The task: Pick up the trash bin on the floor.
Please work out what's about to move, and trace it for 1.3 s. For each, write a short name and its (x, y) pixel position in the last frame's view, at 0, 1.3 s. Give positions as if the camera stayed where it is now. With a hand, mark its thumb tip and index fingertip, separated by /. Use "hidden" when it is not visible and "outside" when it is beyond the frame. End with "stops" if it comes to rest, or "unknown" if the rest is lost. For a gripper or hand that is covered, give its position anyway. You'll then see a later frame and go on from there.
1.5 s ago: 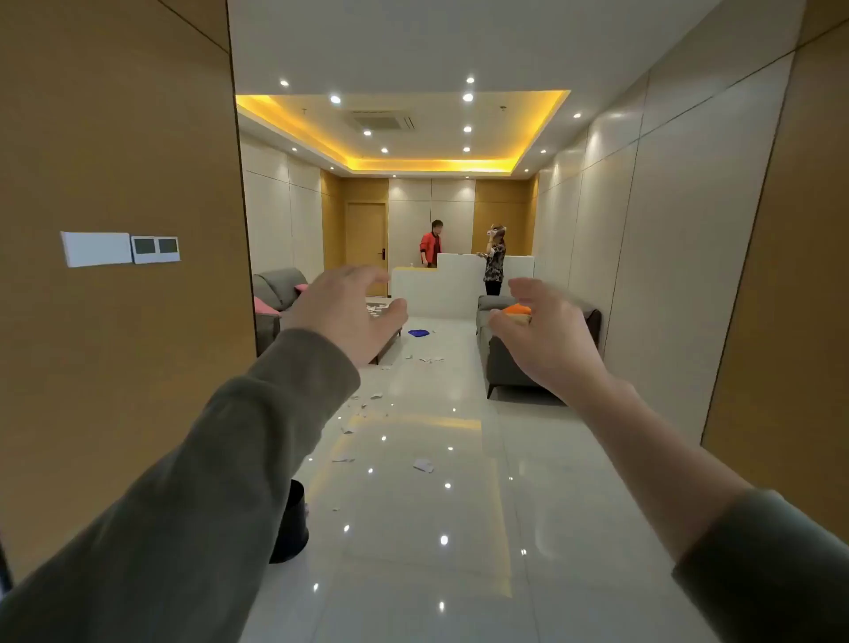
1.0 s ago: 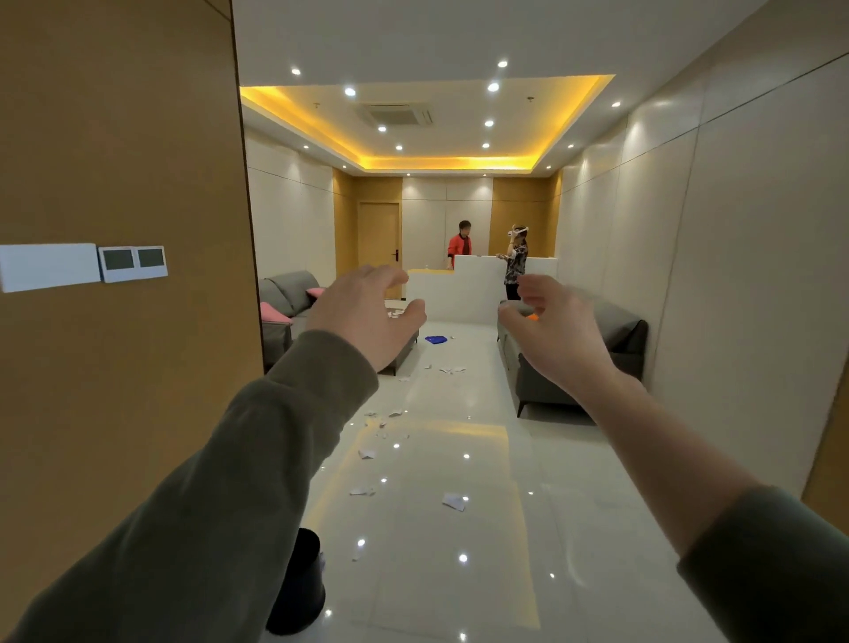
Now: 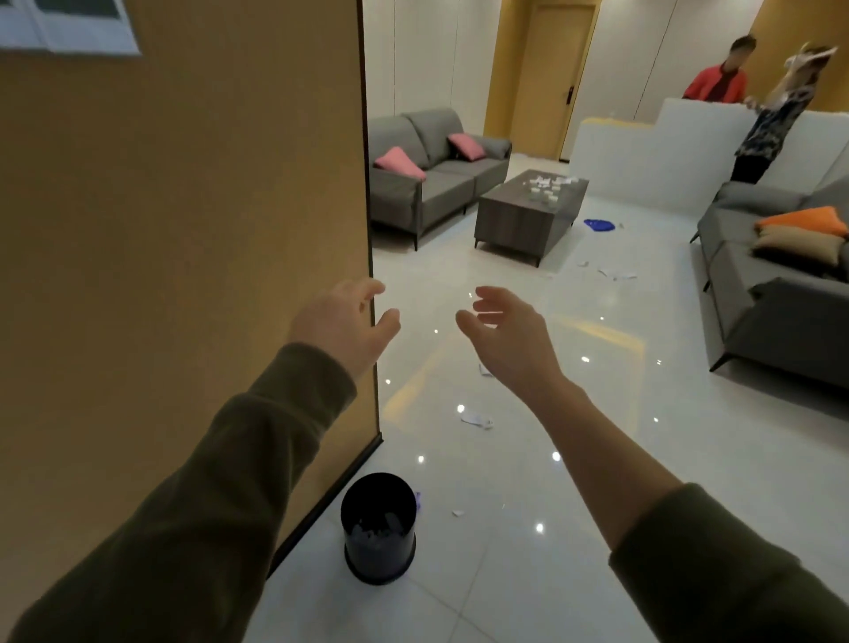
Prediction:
left hand: (395, 308)/(381, 286) (355, 522)/(342, 526)
right hand: (457, 309)/(472, 285) (397, 501)/(404, 493)

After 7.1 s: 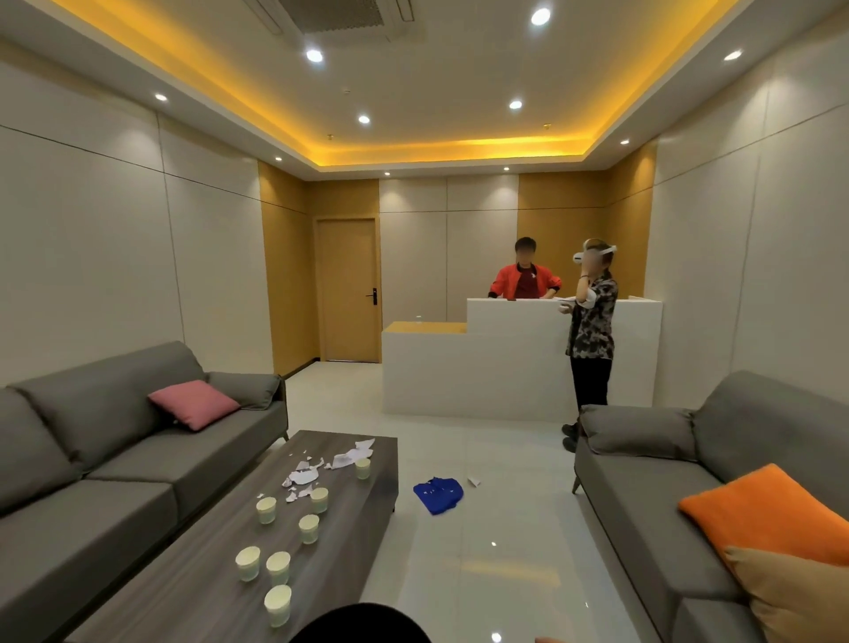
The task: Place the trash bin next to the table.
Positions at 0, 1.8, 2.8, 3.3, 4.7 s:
black trash bin: hidden hidden (379, 521) (378, 604) outside

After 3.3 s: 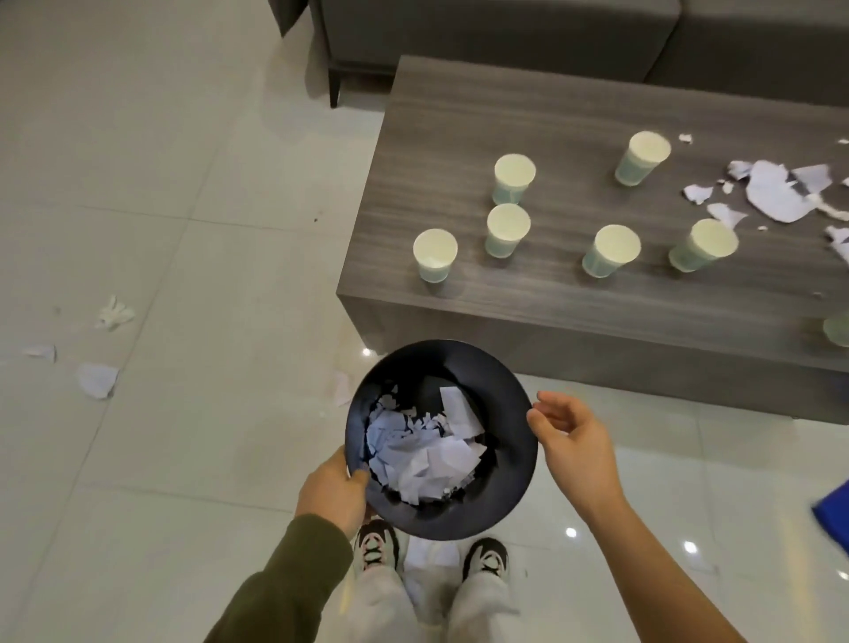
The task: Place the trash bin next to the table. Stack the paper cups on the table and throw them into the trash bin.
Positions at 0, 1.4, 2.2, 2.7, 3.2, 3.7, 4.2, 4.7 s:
black trash bin: (440, 439) (425, 429) stops
left hand: (358, 472)/(372, 461) (381, 435)/(376, 434) (426, 328)/(431, 324) (442, 197)/(449, 192) (528, 126)/(539, 126) (609, 89)/(618, 98) (513, 129)/(509, 126) (481, 178)/(463, 163)
right hand: (530, 412)/(532, 396) (471, 416)/(471, 406) (486, 345)/(488, 334) (533, 218)/(535, 201) (615, 155)/(627, 134) (712, 125)/(727, 106) (594, 133)/(599, 117) (540, 164)/(540, 153)

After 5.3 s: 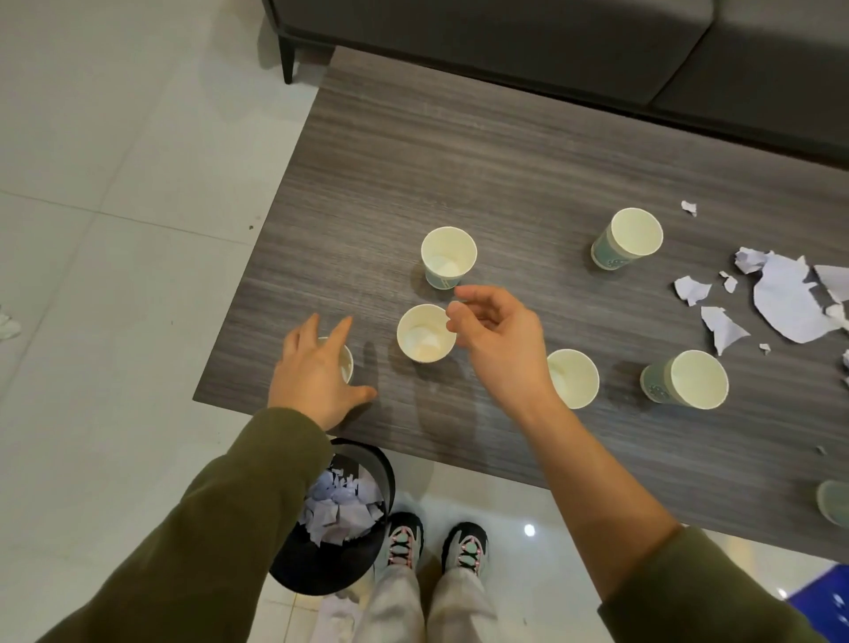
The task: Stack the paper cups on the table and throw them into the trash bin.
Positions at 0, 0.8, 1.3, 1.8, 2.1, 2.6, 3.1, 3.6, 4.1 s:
paper cup: (340, 362) (400, 290) (433, 318) (440, 331) (435, 341) (418, 311) (419, 220) (463, 224) (456, 263)
left hand: (377, 386)/(345, 310) (426, 309)/(393, 227) (452, 340)/(437, 265) (460, 364)/(442, 283) (447, 371)/(440, 291) (435, 333)/(410, 272) (442, 253)/(412, 179) (478, 253)/(454, 185) (467, 297)/(449, 228)
right hand: (452, 302)/(452, 288) (524, 280)/(521, 321) (512, 337)/(524, 330) (474, 351)/(494, 317) (469, 358)/(489, 313) (470, 294)/(499, 260) (446, 290)/(488, 242) (441, 290)/(481, 239) (453, 306)/(462, 257)

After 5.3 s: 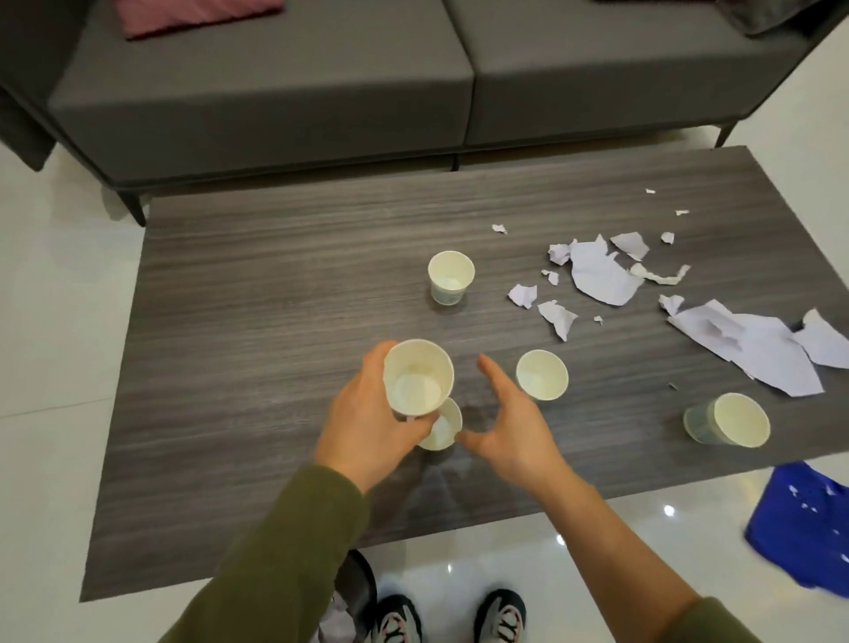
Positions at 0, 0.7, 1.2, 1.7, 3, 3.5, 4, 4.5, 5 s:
paper cup: (418, 377) (439, 422) (448, 409) (550, 326) (528, 351) (457, 189) (452, 233) (455, 273) (499, 239)
left hand: (438, 416)/(412, 349) (446, 454)/(431, 396) (454, 443)/(436, 385) (580, 372)/(534, 272) (541, 377)/(516, 318) (481, 222)/(441, 150) (472, 261)/(444, 208) (464, 299)/(439, 243) (521, 263)/(500, 211)
right hand: (450, 433)/(478, 350) (437, 459)/(452, 393) (459, 442)/(453, 390) (559, 383)/(581, 313) (550, 383)/(529, 335) (484, 255)/(499, 194) (465, 302)/(485, 252) (461, 309)/(452, 265) (501, 275)/(500, 232)

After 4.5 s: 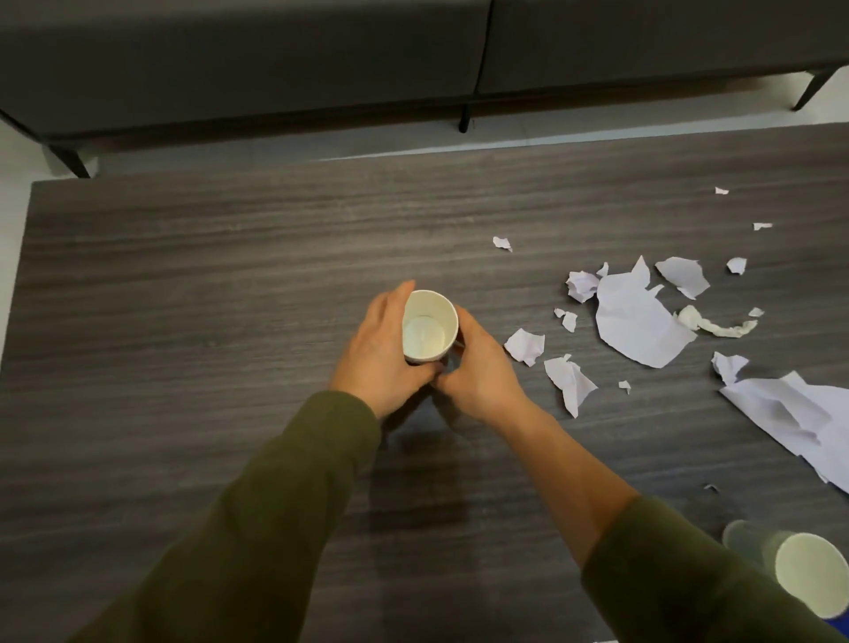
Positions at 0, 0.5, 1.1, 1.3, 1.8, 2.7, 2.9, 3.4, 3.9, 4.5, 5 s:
paper cup: (428, 326) (490, 306) outside outside (847, 587) hidden hidden outside outside stops
left hand: (438, 366)/(408, 279) (519, 355)/(492, 268) outside outside (828, 624)/outside unknown
right hand: (435, 376)/(427, 309) (488, 358)/(493, 287) outside outside (804, 624)/(825, 544) unknown

